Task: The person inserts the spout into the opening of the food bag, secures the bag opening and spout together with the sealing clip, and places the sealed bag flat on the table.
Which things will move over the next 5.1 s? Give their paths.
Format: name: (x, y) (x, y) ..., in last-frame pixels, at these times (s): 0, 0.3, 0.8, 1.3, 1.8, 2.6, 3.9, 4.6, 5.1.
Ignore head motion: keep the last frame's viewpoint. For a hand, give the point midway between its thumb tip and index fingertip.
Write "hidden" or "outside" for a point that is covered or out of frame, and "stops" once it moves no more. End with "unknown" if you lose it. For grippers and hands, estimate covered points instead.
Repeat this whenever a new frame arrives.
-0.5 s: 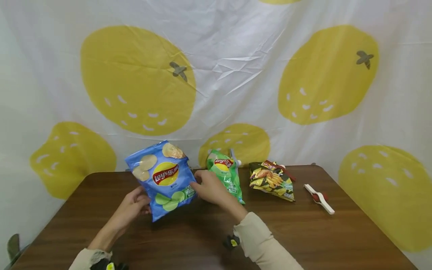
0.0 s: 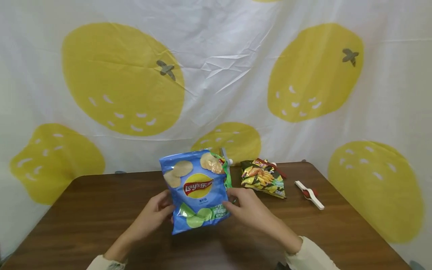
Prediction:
blue Lay's chip bag: (196, 190) (217, 204) (213, 210) stops
white sealing clip: (310, 195) (310, 195) (310, 195) (307, 194) (309, 194) (301, 189) (221, 218) (216, 224) (216, 222)
red spout: (307, 194) (307, 194) (307, 194) (308, 194) (308, 193) (302, 188) (232, 211) (229, 226) (230, 224)
left hand: (183, 197) (198, 208) (199, 217) (201, 210) (198, 220) (199, 222) (221, 212) (216, 223) (216, 221)
right hand: (227, 200) (245, 216) (253, 216) (300, 183) (307, 192) (302, 185) (234, 210) (226, 225) (225, 224)

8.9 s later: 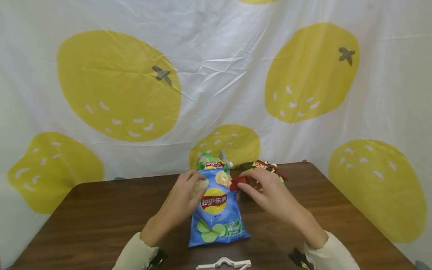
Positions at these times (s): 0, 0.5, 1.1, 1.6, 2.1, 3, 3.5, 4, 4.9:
blue Lay's chip bag: (216, 207) (216, 206) (215, 208) (211, 206) (204, 222) (208, 218) (206, 222) (214, 215) (208, 226)
red spout: (238, 184) (240, 180) (238, 181) (231, 192) (227, 193) (228, 195) (225, 198) (229, 192) hidden
left hand: (209, 183) (206, 173) (205, 175) (214, 186) (218, 194) (219, 191) (219, 185) (218, 183) (229, 197)
right hand: (239, 181) (243, 174) (240, 177) (228, 189) (224, 186) (220, 194) (218, 199) (222, 190) (223, 189)

